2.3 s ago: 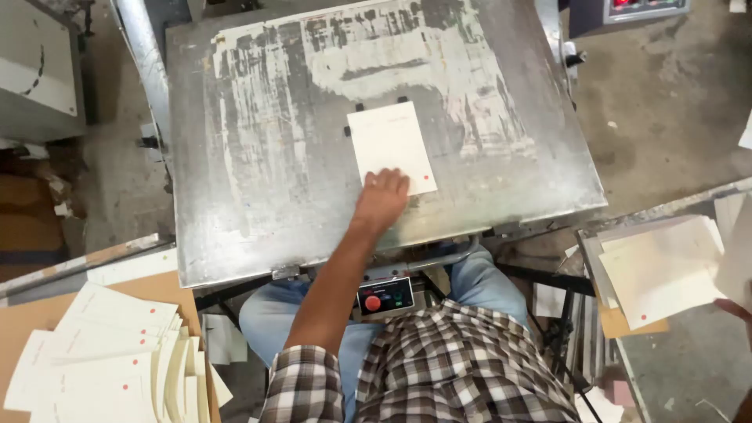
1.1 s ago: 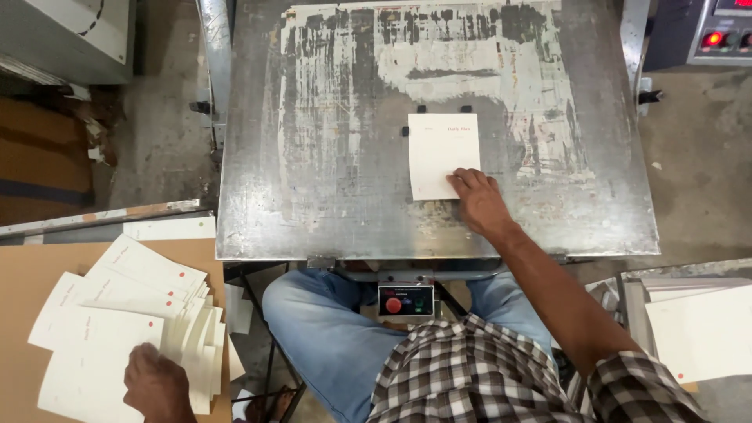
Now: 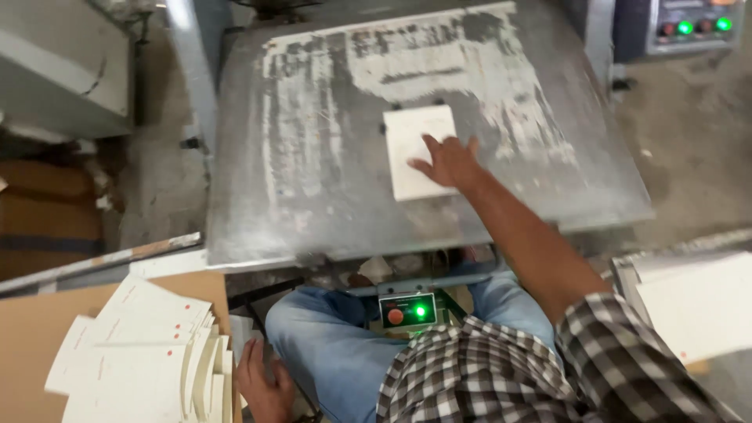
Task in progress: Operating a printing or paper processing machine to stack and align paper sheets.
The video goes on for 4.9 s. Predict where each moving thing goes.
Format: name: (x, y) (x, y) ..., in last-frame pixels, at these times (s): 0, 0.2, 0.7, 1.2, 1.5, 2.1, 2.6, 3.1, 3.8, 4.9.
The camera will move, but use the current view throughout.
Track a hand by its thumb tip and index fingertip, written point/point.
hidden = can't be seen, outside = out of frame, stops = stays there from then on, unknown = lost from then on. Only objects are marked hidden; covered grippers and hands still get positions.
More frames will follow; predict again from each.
white printed paper sheet: (423, 152) (426, 87) (426, 87) (426, 87) (426, 87) (426, 87) (421, 166) (96, 327) (141, 419) hidden
white printed paper sheet: (703, 308) (703, 308) (703, 308) (711, 297) (703, 299) (728, 289) (627, 181) (427, 169) (417, 166) (438, 37)
left hand: (274, 358)/(258, 341) (291, 332)/(281, 317) (328, 304)/(327, 286) (333, 310)/(332, 293) (335, 305)/(334, 287) (431, 193)/(427, 169) (411, 200)/(419, 186) (124, 369)/(130, 358) (202, 410)/(180, 401) (271, 327)/(258, 316)
right hand: (411, 162)/(427, 136) (432, 121)/(448, 89) (624, 313)/(668, 292) (654, 334)/(673, 310) (652, 339)/(665, 314) (731, 336)/(714, 329) (650, 222)/(649, 227) (458, 210)/(440, 190) (445, 206)/(430, 183) (468, 172)/(480, 142)

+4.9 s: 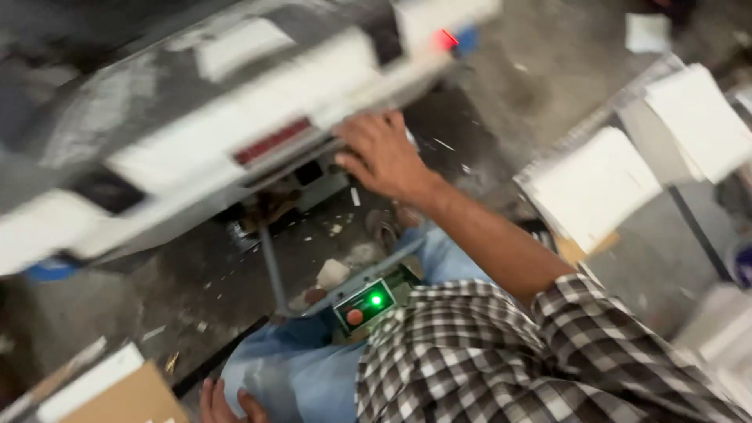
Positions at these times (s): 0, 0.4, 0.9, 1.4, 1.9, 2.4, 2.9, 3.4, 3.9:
white printed paper sheet: (243, 49) hidden hidden hidden (303, 176) (249, 230) outside outside outside
white printed paper sheet: (591, 188) (591, 188) (604, 181) (597, 184) (624, 165) (387, 139) (313, 179) stops
left hand: (237, 387)/(219, 383) (258, 358)/(246, 349) (268, 361)/(257, 349) (287, 319)/(281, 301) (344, 209)/(322, 184) (269, 244)/(274, 225) outside outside outside
right hand: (340, 162)/(339, 129) (543, 234)/(572, 198) (575, 235)/(582, 207) (571, 237)/(575, 209) (621, 205)/(616, 204) (433, 183)/(413, 162) (361, 203)/(336, 191) (356, 198)/(334, 189) (323, 202)/(320, 170)

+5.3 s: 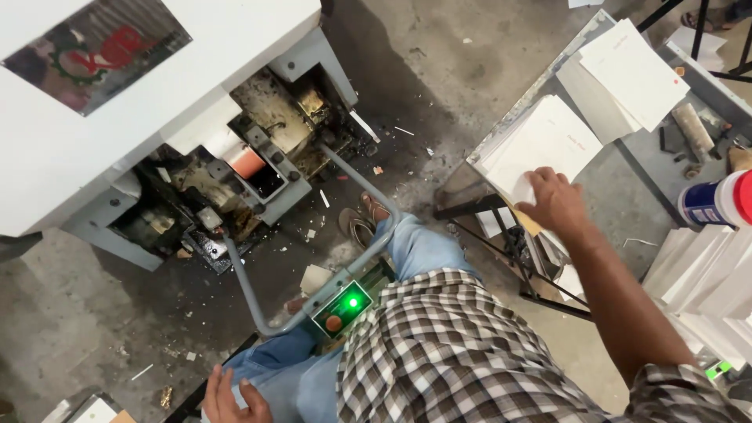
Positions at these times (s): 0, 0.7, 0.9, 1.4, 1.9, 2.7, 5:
white printed paper sheet: hidden hidden (147, 101) (242, 194) outside outside hidden
white printed paper sheet: (548, 148) (536, 152) (545, 150) (518, 87) (269, 192) (246, 194) hidden
white printed paper sheet: hidden hidden hidden (494, 185) (494, 185) (494, 185) (548, 149)
left hand: (240, 382)/(229, 373) (241, 340)/(232, 324) (248, 257)/(244, 241) (285, 226)/(280, 213) outside outside (213, 415)/(200, 413)
right hand: (518, 207)/(530, 173) (528, 204)/(523, 179) (546, 192)/(538, 179) (534, 124)/(536, 128) (324, 214)/(295, 202) (302, 208)/(276, 203) (529, 208)/(532, 168)

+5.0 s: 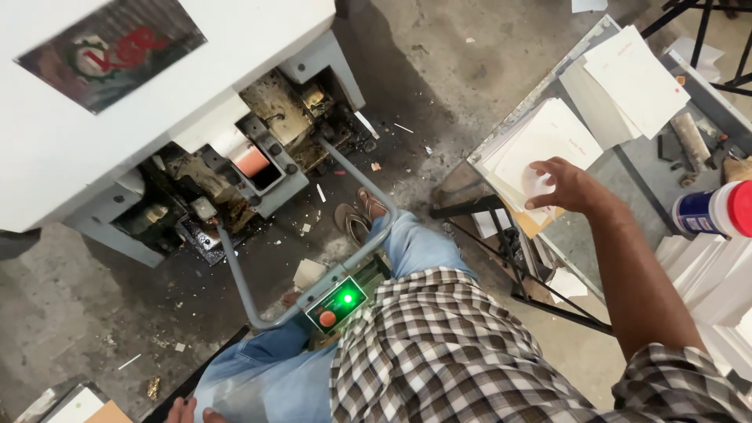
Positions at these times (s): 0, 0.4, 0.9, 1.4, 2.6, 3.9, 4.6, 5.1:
white printed paper sheet: hidden hidden (207, 205) (66, 317) outside hidden hidden outside
white printed paper sheet: (549, 150) (549, 148) (583, 121) (282, 177) (248, 188) hidden hidden (168, 98)
white printed paper sheet: hidden hidden (532, 167) (532, 167) (532, 167) (532, 167) (545, 157) (554, 156)
left hand: (202, 404)/(189, 402) (233, 308)/(228, 287) (302, 218)/(280, 200) (135, 331)/(135, 303) outside (198, 397)/(177, 395) (228, 367)/(211, 358) (253, 245)/(246, 232)
right hand: (527, 209)/(532, 169) (541, 203)/(536, 178) (547, 138)/(545, 137) (346, 194)/(319, 184) (308, 199)/(283, 195) (429, 207)/(433, 183) (520, 214)/(525, 181) (546, 199)/(539, 180)

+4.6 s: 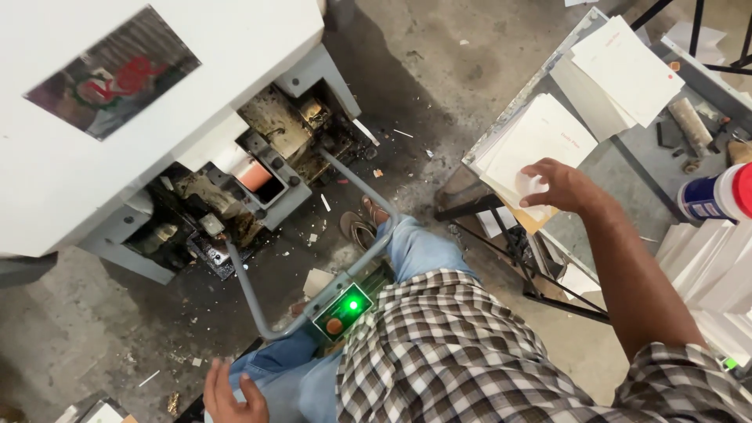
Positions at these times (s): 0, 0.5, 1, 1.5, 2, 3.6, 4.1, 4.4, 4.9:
white printed paper sheet: hidden (166, 116) (237, 197) (76, 368) outside hidden hidden hidden hidden
white printed paper sheet: (541, 147) (550, 145) (537, 101) (282, 192) (250, 202) hidden hidden hidden hidden
white printed paper sheet: hidden hidden (538, 159) (538, 159) (538, 159) (538, 159) (538, 159) (547, 147) (542, 152)
left hand: (242, 375)/(225, 366) (256, 252)/(248, 239) (285, 228)/(279, 212) (118, 416)/(101, 383) outside outside unknown
right hand: (521, 206)/(524, 173) (547, 189)/(538, 171) (544, 124)/(543, 112) (334, 212)/(308, 200) (308, 215)/(281, 208) (266, 193)/(251, 167) (508, 214)/(531, 172) (527, 206)/(533, 173) (530, 209)/(529, 178)

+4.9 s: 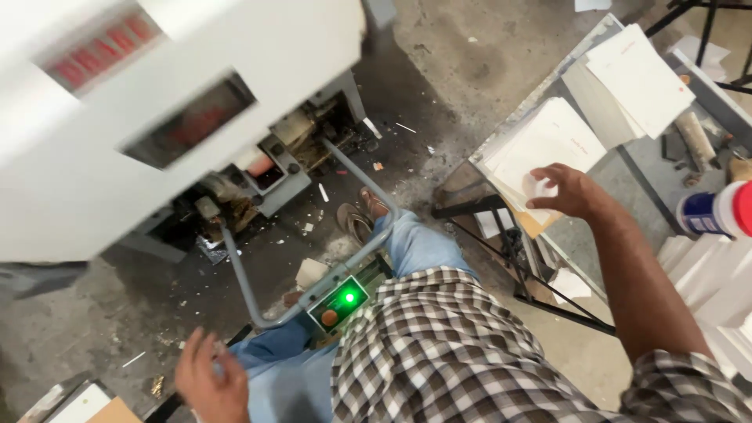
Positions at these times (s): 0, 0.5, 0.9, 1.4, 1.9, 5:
white printed paper sheet: hidden (245, 186) (232, 200) outside outside outside
white printed paper sheet: (550, 150) (571, 138) (512, 97) (279, 183) (266, 180) (257, 168)
white printed paper sheet: hidden hidden (511, 185) (511, 185) (511, 185) (599, 115)
left hand: (221, 348)/(212, 336) (309, 217)/(280, 190) (276, 220)/(272, 205) outside outside (296, 209)/(261, 185)
right hand: (532, 207)/(535, 176) (574, 178)/(569, 172) (507, 121)/(509, 122) (324, 207)/(298, 196) (313, 204)/(286, 195) (616, 143)/(603, 142)

